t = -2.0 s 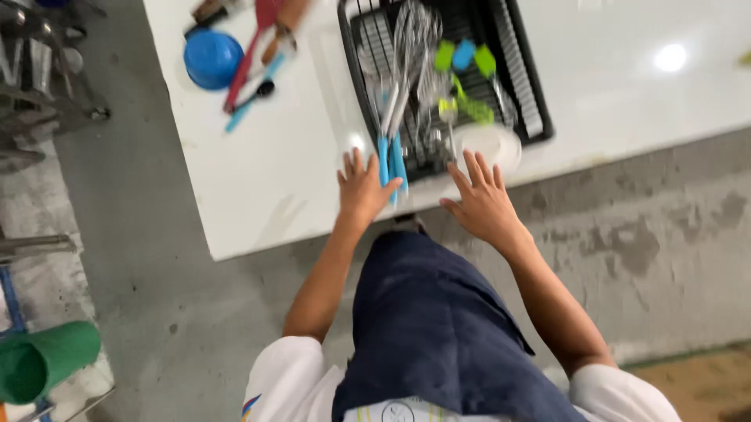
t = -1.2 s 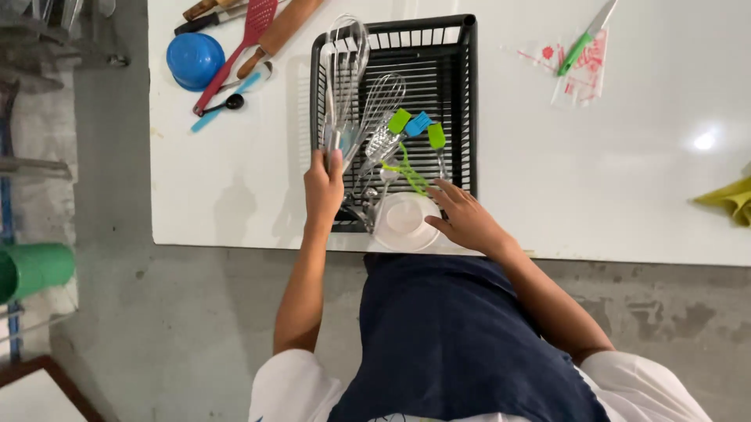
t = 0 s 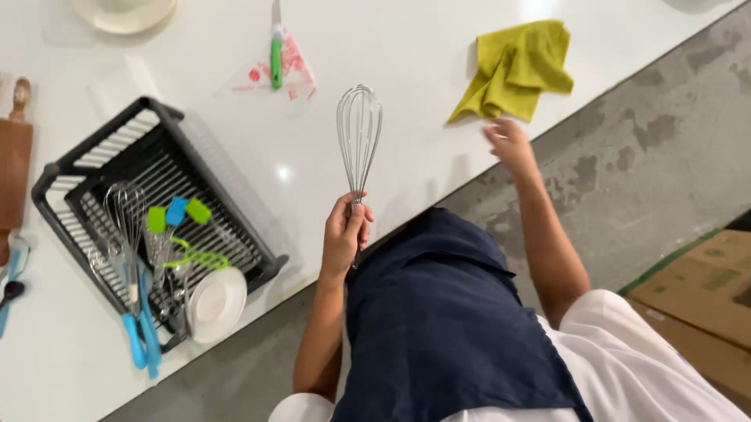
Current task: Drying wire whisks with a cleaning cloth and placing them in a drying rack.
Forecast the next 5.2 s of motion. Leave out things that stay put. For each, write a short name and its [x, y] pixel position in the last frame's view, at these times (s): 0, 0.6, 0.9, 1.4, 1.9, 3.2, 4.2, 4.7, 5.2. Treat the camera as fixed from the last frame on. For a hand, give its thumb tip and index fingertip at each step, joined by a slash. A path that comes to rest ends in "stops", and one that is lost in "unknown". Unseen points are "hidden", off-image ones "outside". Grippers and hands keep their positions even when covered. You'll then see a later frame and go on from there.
large steel wire whisk: [358, 168] [418, 98] [452, 72] [465, 58] [499, 81] [489, 97] [409, 72] [358, 88] [400, 62]
yellow-green cleaning cloth: [519, 70] [510, 72] [616, 27] [477, 127] [467, 102] [473, 106] [448, 165] [450, 150] [449, 138]
left hand: [362, 204]/[368, 194] [418, 144]/[415, 141] [437, 130]/[438, 116] [452, 125]/[442, 104] [480, 136]/[463, 106] [462, 162]/[451, 157] [379, 45]/[345, 24] [357, 70]/[360, 79] [426, 79]/[409, 67]
right hand: [485, 129]/[493, 120] [557, 39]/[555, 48] outside [494, 115]/[473, 110] [488, 125]/[470, 108] [484, 83]/[472, 83] [427, 182]/[419, 134] [440, 155]/[432, 145] [439, 130]/[427, 100]

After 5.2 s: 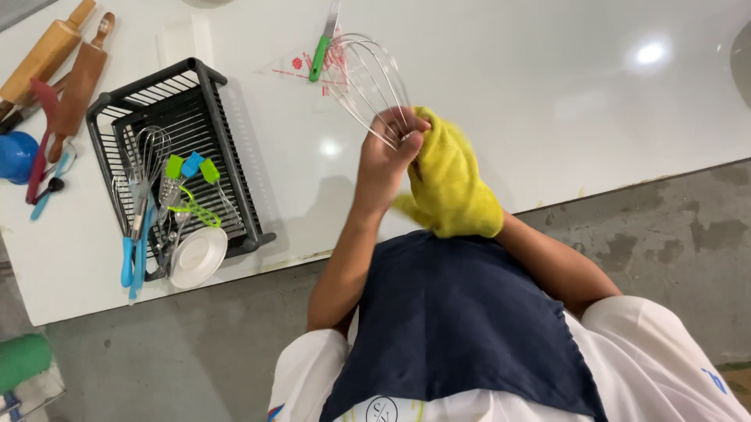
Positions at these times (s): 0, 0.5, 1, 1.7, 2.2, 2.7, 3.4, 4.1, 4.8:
large steel wire whisk: [384, 111] [368, 130] [363, 136] [340, 133] [464, 155] [432, 171] [450, 173] [460, 172] hidden
yellow-green cleaning cloth: [452, 182] [447, 198] [448, 211] [459, 208] [478, 181] [587, 128] [503, 119] [495, 156] [451, 163]
left hand: [412, 132]/[406, 113] [397, 156]/[399, 119] [403, 149]/[387, 126] [340, 125]/[366, 144] [451, 184]/[447, 200] [421, 192]/[413, 201] [429, 207]/[429, 202] [446, 202]/[424, 218] [437, 200]/[434, 181]
right hand: [424, 178]/[422, 146] [413, 199]/[411, 163] [408, 214]/[408, 177] [421, 216]/[431, 192] [495, 131]/[461, 138] [536, 132]/[516, 138] [493, 125]/[475, 116] [515, 120]/[497, 120] [500, 117]/[496, 122]

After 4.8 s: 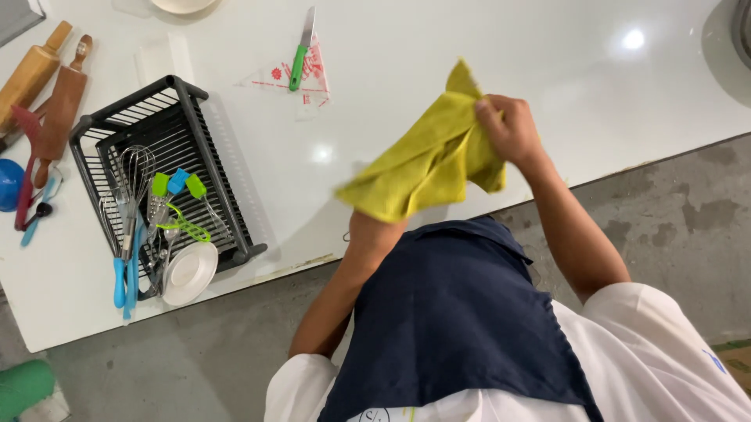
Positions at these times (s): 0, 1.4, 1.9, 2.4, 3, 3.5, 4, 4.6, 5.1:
large steel wire whisk: hidden [466, 127] [438, 181] [391, 158] [330, 129] [360, 108] [309, 16] [393, 137] [319, 195]
yellow-green cleaning cloth: [432, 155] [466, 154] [569, 102] [426, 175] [459, 129] [430, 152] [445, 37] [427, 115] [418, 116]
left hand: [417, 191]/[413, 172] [422, 206]/[418, 203] [401, 224]/[396, 220] [394, 224]/[390, 210] [381, 198]/[371, 204] [411, 179]/[397, 180] [367, 52]/[332, 56] [402, 193]/[387, 197] [319, 261]/[342, 258]
right hand: [476, 105]/[474, 110] [463, 134]/[446, 126] [469, 162]/[460, 128] [445, 158]/[435, 142] [441, 140]/[445, 110] [461, 120]/[457, 111] unknown

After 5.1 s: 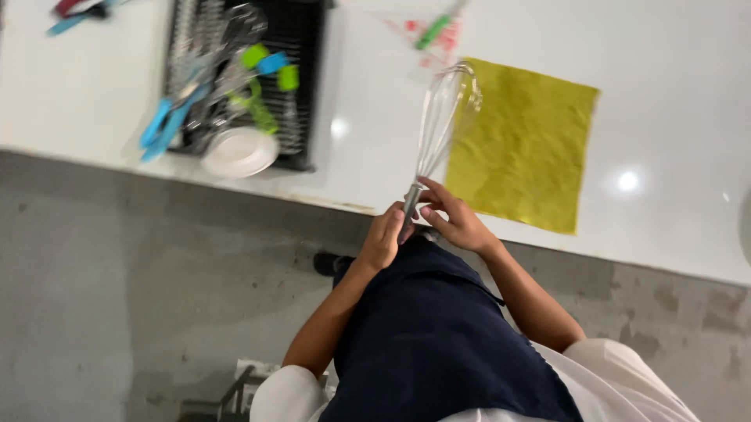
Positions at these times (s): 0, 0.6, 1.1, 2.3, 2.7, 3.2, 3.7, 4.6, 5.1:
large steel wire whisk: [432, 150] [139, 237] outside outside outside outside outside outside outside
left hand: [398, 207]/[413, 216] [154, 290]/[153, 271] outside outside outside outside outside outside outside
right hand: [425, 209]/[420, 183] [170, 270]/[156, 253] [27, 206]/[29, 205] outside outside outside outside outside outside

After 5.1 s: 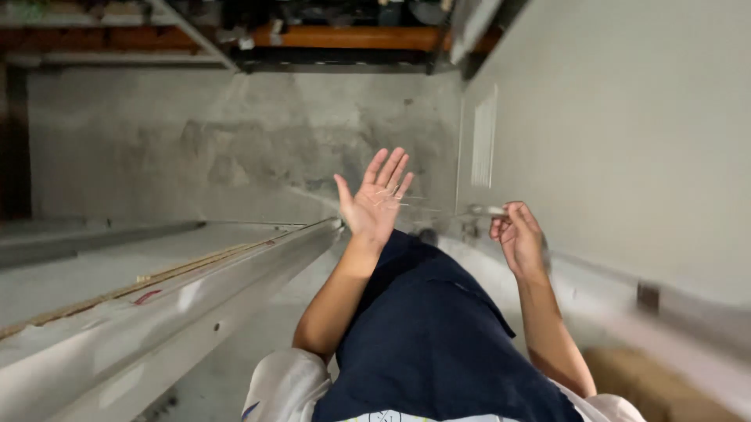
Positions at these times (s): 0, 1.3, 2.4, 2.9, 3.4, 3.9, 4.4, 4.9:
large steel wire whisk: [444, 209] [250, 93] [53, 66] [98, 25] outside [283, 30] [301, 42] [321, 55]
left hand: [333, 174]/[385, 151] [190, 171]/[187, 126] [11, 123]/[11, 104] [38, 73]/[47, 59] [145, 41]/[167, 34] [235, 50]/[257, 66] [265, 43]/[265, 52] [321, 101]/[329, 106]
right hand: [515, 207]/[505, 211] [272, 14]/[277, 28] [120, 19]/[133, 34] outside outside [335, 35]/[336, 31] [361, 58]/[357, 52] [370, 75]/[369, 68]

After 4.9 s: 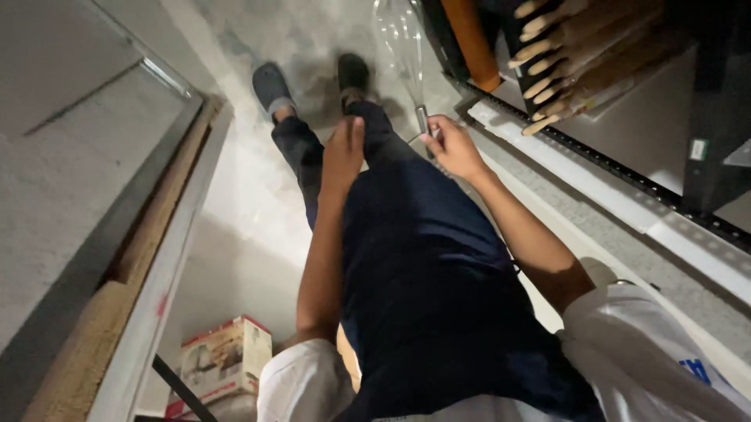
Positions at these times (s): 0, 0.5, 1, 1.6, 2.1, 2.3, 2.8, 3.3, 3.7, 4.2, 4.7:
large steel wire whisk: [412, 73] [484, 1] outside outside hidden hidden hidden hidden hidden hidden hidden
left hand: [357, 121]/[357, 118] [351, 138]/[346, 136] [342, 148]/[337, 147] [353, 163]/[345, 156] [273, 304]/[251, 295] [221, 383]/[201, 381] outside outside outside outside outside
right hand: [422, 137]/[429, 125] [488, 34]/[495, 24] outside outside [263, 324]/[254, 317] [211, 396]/[203, 389] outside outside outside outside outside

